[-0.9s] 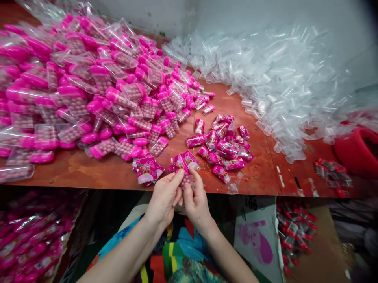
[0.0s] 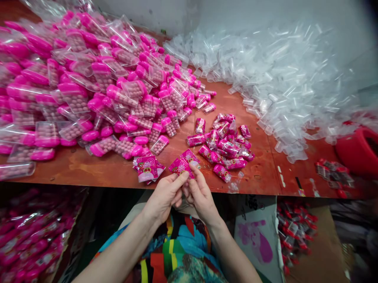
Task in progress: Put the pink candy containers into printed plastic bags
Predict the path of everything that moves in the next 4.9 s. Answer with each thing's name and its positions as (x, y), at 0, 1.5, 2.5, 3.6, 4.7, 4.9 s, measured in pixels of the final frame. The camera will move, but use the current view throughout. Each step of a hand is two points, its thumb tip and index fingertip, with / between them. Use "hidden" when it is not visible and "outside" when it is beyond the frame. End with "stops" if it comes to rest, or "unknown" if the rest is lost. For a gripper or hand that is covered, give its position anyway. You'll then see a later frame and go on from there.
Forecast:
pink-capped candy container: (159, 145) (159, 145) (159, 145) (207, 173) (201, 180) (200, 183)
pink printed plastic bag: hidden (185, 161) (169, 156) (179, 163) (187, 166) (186, 166)
left hand: (189, 172)/(187, 184) (186, 171)/(185, 170) (164, 152)/(159, 165) (178, 163)/(171, 173) (188, 166)/(183, 175) (187, 166)/(183, 177)
right hand: (190, 180)/(189, 166) (194, 163)/(193, 165) (183, 145)/(177, 144) (208, 163)/(199, 159) (199, 179)/(200, 167) (203, 176)/(200, 166)

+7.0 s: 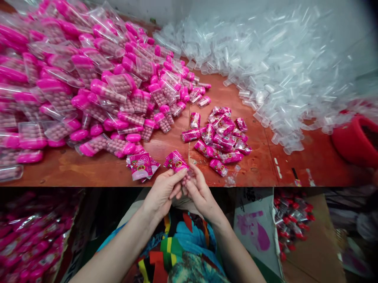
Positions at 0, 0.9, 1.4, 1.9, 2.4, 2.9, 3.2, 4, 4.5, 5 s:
pink-capped candy container: (184, 175) (195, 160) hidden hidden hidden hidden hidden hidden hidden hidden
pink printed plastic bag: (177, 163) (194, 157) hidden hidden hidden hidden hidden hidden hidden hidden
pink-capped candy container: (163, 123) (163, 123) (163, 123) (163, 123) (163, 123) (176, 133) (185, 142) (193, 173) (193, 173) (192, 178)
pink printed plastic bag: hidden (174, 163) (174, 159) (177, 163) (165, 156) (138, 149) (137, 150) (174, 159) stops
left hand: (188, 171)/(188, 179) (192, 178)/(197, 183) (182, 176)/(182, 184) (183, 164)/(180, 173) (169, 156)/(160, 171) (145, 149)/(145, 161) (145, 148)/(142, 160) (177, 159)/(175, 174) stops
right hand: (188, 183)/(188, 164) (200, 166)/(198, 151) (181, 163)/(181, 166) (186, 162)/(188, 158) (183, 152)/(183, 142) (156, 127)/(159, 116) (173, 141)/(177, 142) (198, 168)/(193, 166) (196, 168)/(193, 163) (194, 174)/(193, 167)

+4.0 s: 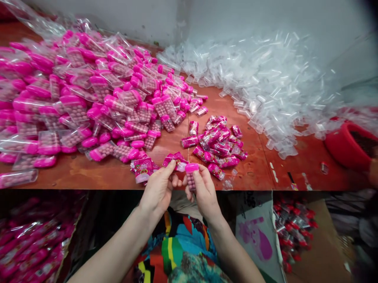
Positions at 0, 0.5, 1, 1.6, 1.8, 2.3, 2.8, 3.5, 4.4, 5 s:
pink-capped candy container: (192, 176) (192, 176) (192, 181) (189, 182) (192, 181) (191, 188) (184, 198) (186, 197) (187, 193) (196, 188)
left hand: (178, 162)/(176, 176) (177, 163)/(174, 176) (178, 162)/(174, 178) (176, 161)/(172, 177) (176, 161)/(176, 177) (177, 162)/(175, 178) (179, 162)/(173, 178) (183, 169)/(184, 181) (184, 170)/(184, 179) (181, 168)/(182, 178)
right hand: (196, 170)/(192, 169) (195, 170)/(193, 167) (193, 176)/(192, 170) (192, 178)/(190, 170) (194, 177)/(192, 170) (193, 184)/(189, 173) (180, 202)/(176, 185) (184, 202)/(180, 178) (187, 195)/(183, 186) (199, 183)/(198, 176)

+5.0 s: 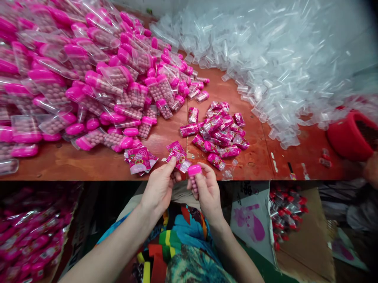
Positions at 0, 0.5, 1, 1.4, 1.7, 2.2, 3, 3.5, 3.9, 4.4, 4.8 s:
pink-capped candy container: (194, 178) (191, 178) (187, 172) (184, 166) (184, 165) hidden hidden hidden hidden hidden hidden
pink printed plastic bag: (178, 156) (179, 154) (177, 152) (181, 160) (183, 162) hidden hidden hidden hidden hidden hidden
pink-capped candy container: (164, 109) (164, 109) (164, 109) (164, 109) (164, 109) (164, 109) (164, 109) (164, 109) (164, 109) (163, 113) (163, 121)
pink printed plastic bag: hidden hidden hidden (174, 148) (174, 148) (174, 149) (175, 144) (157, 128) (143, 120) (137, 119) (141, 126)
left hand: (178, 158)/(180, 169) (187, 164)/(189, 171) (185, 161)/(188, 168) (192, 168)/(191, 180) (192, 168)/(187, 190) (178, 168)/(181, 171) (180, 149)/(176, 159) (166, 130)/(162, 141) (151, 122)/(144, 136) (145, 122)/(139, 134) (150, 129)/(144, 139)
right hand: (197, 174)/(197, 167) (193, 176)/(196, 163) (191, 178)/(197, 159) (192, 170)/(190, 159) (192, 167)/(184, 166) (183, 153)/(185, 148) (183, 149)/(184, 147) (167, 136)/(164, 132) (167, 117)/(162, 115) (165, 120)/(166, 112) (158, 118)/(160, 105)

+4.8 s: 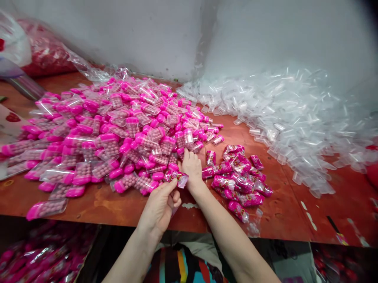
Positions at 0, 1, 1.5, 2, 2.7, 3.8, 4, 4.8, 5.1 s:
pink-capped candy container: (187, 164) (192, 199) (196, 195) (200, 197) (200, 198) (204, 194) hidden hidden hidden
pink printed plastic bag: (176, 178) (176, 182) (186, 184) (192, 186) (191, 186) (202, 191) hidden hidden hidden
pink-capped candy container: (175, 176) (175, 176) (175, 176) (175, 176) (175, 176) (175, 176) (175, 176) (176, 184) (182, 182)
left hand: (181, 179)/(174, 187) (188, 185)/(187, 196) (195, 193)/(195, 201) (204, 200)/(204, 209) (198, 191)/(200, 205) (203, 198)/(208, 204) (201, 210)/(204, 205) (163, 222)/(170, 203) (163, 220)/(167, 210)
right hand: (182, 160)/(184, 148) (192, 200)/(191, 182) (192, 202)/(193, 181) (210, 193)/(203, 183) (209, 190)/(200, 187) (215, 190)/(207, 187) (241, 178)/(258, 167) (182, 181)/(182, 174) (179, 187)/(180, 180)

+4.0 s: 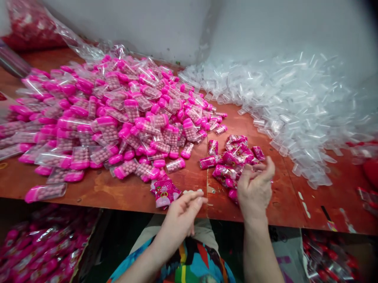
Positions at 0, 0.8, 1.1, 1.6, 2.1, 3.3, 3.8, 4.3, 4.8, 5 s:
pink-capped candy container: (175, 165) (178, 171) (184, 170) (192, 189) (189, 197) (194, 194) (184, 209) (184, 212) (183, 220) (184, 212)
pink printed plastic bag: hidden (168, 190) (168, 190) (168, 191) (168, 194) (169, 193) (170, 191) (175, 186) (170, 192) (172, 194)
left hand: (203, 197)/(205, 192) (164, 207)/(171, 191) (164, 206)/(167, 197) (167, 198)/(161, 202) (159, 200)/(161, 203) (175, 196)/(173, 209) (170, 191)/(166, 201) (181, 196)/(180, 203) (181, 203)/(186, 212) (184, 202)/(183, 221)
right hand: (245, 167)/(263, 157) (183, 169)/(183, 162) (180, 175)/(181, 169) (186, 188)/(188, 181) (177, 198)/(181, 189) (181, 190)/(187, 184) (188, 204)/(184, 204) (184, 208)/(185, 189) (186, 208)/(183, 191) (182, 213)/(184, 189)

